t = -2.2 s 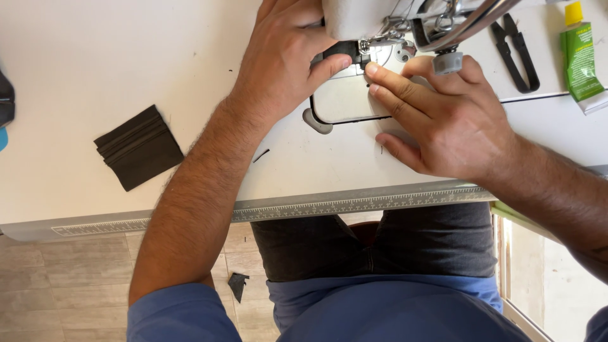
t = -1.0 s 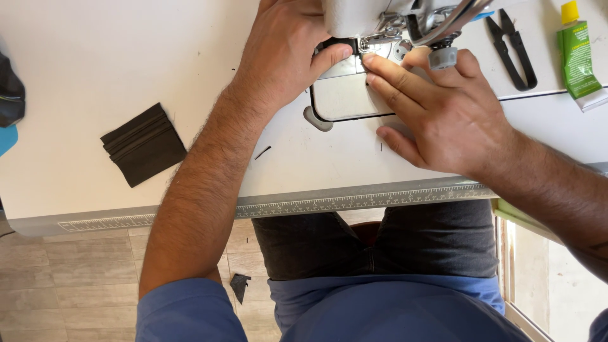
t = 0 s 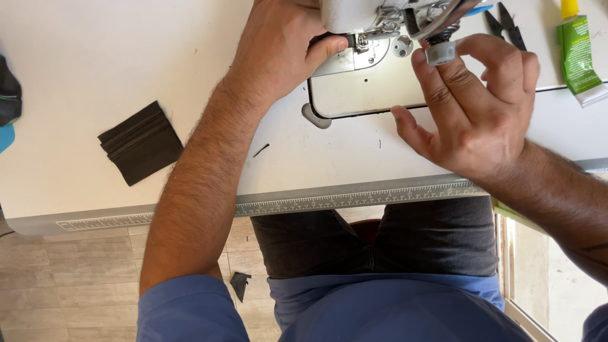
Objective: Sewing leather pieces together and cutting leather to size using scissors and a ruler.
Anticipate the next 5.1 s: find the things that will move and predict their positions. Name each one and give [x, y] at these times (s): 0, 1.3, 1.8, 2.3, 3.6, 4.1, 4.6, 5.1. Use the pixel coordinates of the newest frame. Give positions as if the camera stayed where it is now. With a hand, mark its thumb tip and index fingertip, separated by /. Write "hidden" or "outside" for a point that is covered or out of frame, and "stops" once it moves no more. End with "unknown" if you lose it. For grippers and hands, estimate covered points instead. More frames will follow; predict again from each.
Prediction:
black leather piece with stitched edge: [340, 40] [327, 52] [262, 96] [242, 167] [320, 187] [327, 199] stops
black thread snips: [508, 30] [508, 30] [508, 30] [508, 30] [357, 194] [351, 187] [347, 182] [346, 180]
left hand: [343, 43]/[320, 38] outside [239, 100]/[229, 91] [205, 163]/[210, 159] [303, 170]/[306, 171] [313, 183]/[315, 185] [314, 184]/[317, 186] [313, 186]/[316, 190]

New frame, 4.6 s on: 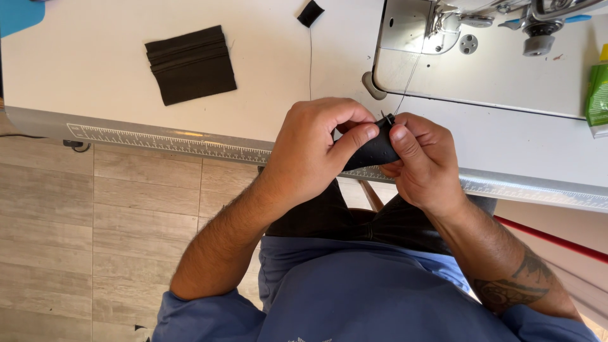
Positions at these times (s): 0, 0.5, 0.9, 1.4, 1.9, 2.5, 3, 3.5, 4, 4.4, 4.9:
black leather piece with stitched edge: [372, 148] [371, 150] [358, 149] [374, 147] [366, 164] [382, 190] [378, 191] [375, 188] [367, 189] [346, 179] [341, 194]
black thread snips: [392, 136] [390, 136] [426, 137] [448, 140] [421, 184] [440, 192] [431, 187] [427, 185] [414, 185] [411, 182] [390, 193]
left hand: [374, 124]/[375, 126] [371, 127]/[373, 131] [360, 122]/[359, 124] [323, 116]/[329, 116] [370, 154]/[363, 125] [410, 201]/[405, 199] [408, 199]/[404, 200] [404, 195]/[401, 198] [394, 196]/[391, 201] [372, 186]/[369, 182] [363, 199]/[363, 193]
right hand: [395, 125]/[383, 149] [391, 125]/[380, 147] [438, 121]/[406, 131] [421, 138]/[422, 144] [397, 179]/[397, 179] [432, 196]/[409, 187] [420, 197]/[404, 184] [417, 190]/[408, 182] [400, 190]/[392, 185] [393, 180]/[393, 189] [393, 183]/[373, 202]

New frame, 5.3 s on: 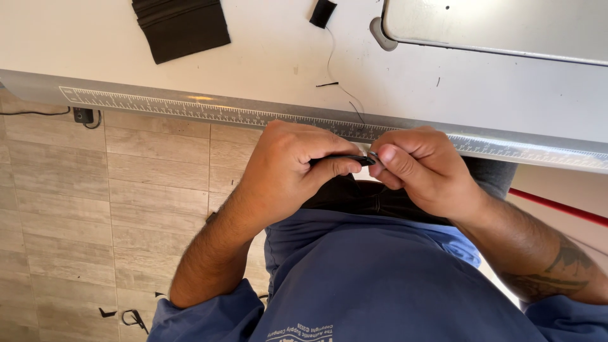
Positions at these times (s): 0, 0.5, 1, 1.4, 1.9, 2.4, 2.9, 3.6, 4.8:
black leather piece with stitched edge: [344, 159] [364, 174] [440, 176] [349, 174] [311, 88] [311, 88] [371, 118] [327, 175] [347, 219]
black thread snips: [377, 158] [414, 164] [519, 166] [403, 150] [539, 37] [540, 27] stops
left hand: [364, 165]/[364, 154] [385, 181]/[374, 175] [296, 166]/[308, 149] [347, 207]/[327, 132] [307, 170]/[295, 134] [311, 257]/[308, 235] [333, 192]/[324, 161] [325, 196]/[330, 211] [358, 232]/[340, 212]
right hand: [381, 148]/[378, 176] [384, 168]/[391, 168] [490, 166]/[491, 168] [374, 153]/[377, 150] [516, 44]/[548, 7] [355, 149]/[335, 92] [422, 117]/[411, 122] [354, 209]/[360, 187] [370, 224]/[384, 217]

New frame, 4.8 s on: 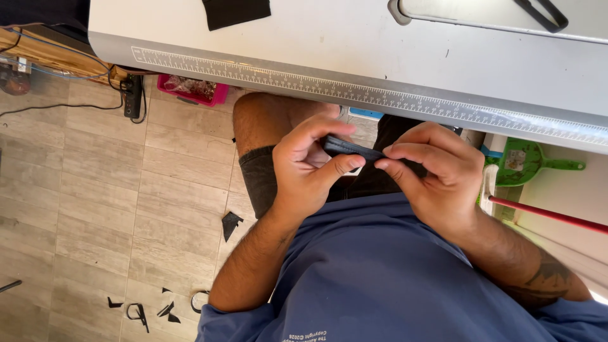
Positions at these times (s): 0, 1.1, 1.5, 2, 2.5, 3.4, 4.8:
black leather piece with stitched edge: [354, 152] [337, 150] [340, 158] [354, 211] [352, 199] [346, 205] [376, 185]
black thread snips: [540, 11] [549, 8] [406, 172] [413, 200] [412, 198] [408, 199] [429, 178]
left hand: [362, 157]/[348, 138] [342, 150]/[321, 134] [351, 165]/[329, 148] [351, 215]/[333, 216] [369, 203]/[343, 191] [371, 207]/[341, 198] [402, 197]/[368, 156]
right hand: [375, 161]/[387, 153] [526, 13]/[531, 7] [405, 171]/[392, 163] [407, 220]/[407, 174] [405, 215]/[399, 184] [398, 216]/[398, 187] [396, 180]/[405, 175]

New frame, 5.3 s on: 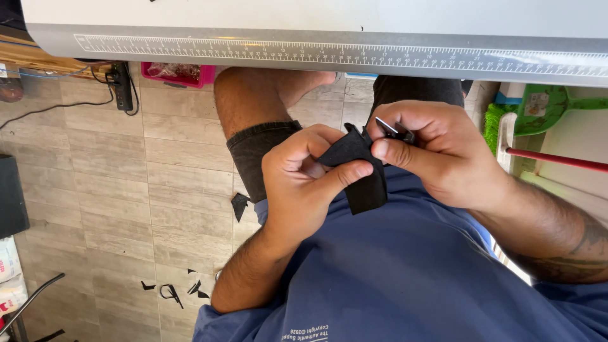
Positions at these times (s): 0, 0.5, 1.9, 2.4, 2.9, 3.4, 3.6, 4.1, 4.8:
black leather piece with stitched edge: [359, 169] [343, 155] [313, 151] [316, 160] [315, 166] [317, 169] [317, 169] stops
black thread snips: [397, 133] [405, 153] [385, 163] [390, 166] [393, 170] [390, 168] stops
left hand: [368, 165]/[331, 173] [353, 149]/[328, 145] [344, 154]/[292, 113] [349, 162]/[297, 122] [350, 166]/[297, 122] [356, 169]/[306, 124] [358, 171]/[309, 124] [355, 169]/[317, 123] [355, 170]/[326, 130]
right hand: [374, 143]/[378, 151] [372, 161]/[376, 148] [382, 170]/[372, 167] [378, 175]/[375, 165] [385, 178]/[382, 168] [380, 177]/[376, 165] [383, 180]/[383, 164] [380, 179]/[377, 160] [380, 185]/[379, 155]

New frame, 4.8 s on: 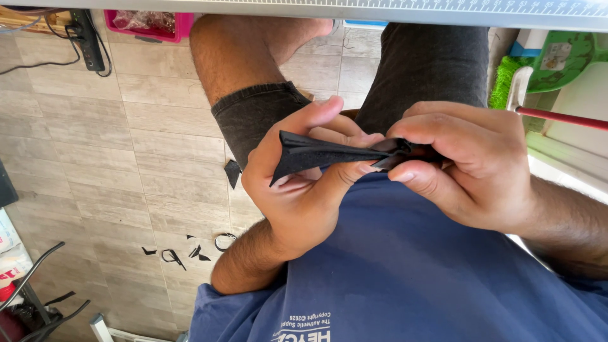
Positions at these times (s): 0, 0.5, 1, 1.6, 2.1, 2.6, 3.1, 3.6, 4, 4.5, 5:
black leather piece with stitched edge: [325, 155] [334, 154] [339, 158] [347, 157] [351, 162] [359, 162] [366, 171] [350, 168] [351, 156] [335, 134] [346, 121]
black thread snips: [407, 153] [411, 145] [405, 147] [401, 142] [396, 146] [404, 141] [396, 138] [537, 52] [514, 133] [526, 86] [466, 102]
thin black leather strip: hidden hidden hidden hidden hidden hidden hidden [378, 114] [341, 141] [405, 116] [404, 164]
left hand: [368, 159]/[331, 106] [367, 160]/[316, 103] [367, 163]/[324, 108] [359, 152]/[315, 105] [359, 161]/[318, 107] [367, 164]/[300, 86] [359, 154]/[311, 101] [318, 155]/[301, 129] [306, 145]/[292, 114] [305, 128]/[279, 98] [302, 124]/[265, 95]
right hand: [398, 175]/[396, 134] [404, 161]/[398, 135] [397, 170]/[390, 137] [394, 161]/[392, 134] [387, 170]/[380, 134] [391, 159]/[394, 133] [390, 162]/[384, 130] [534, 91]/[522, 55] [444, 163]/[453, 107] [423, 107]/[430, 93] [398, 127]/[410, 87]

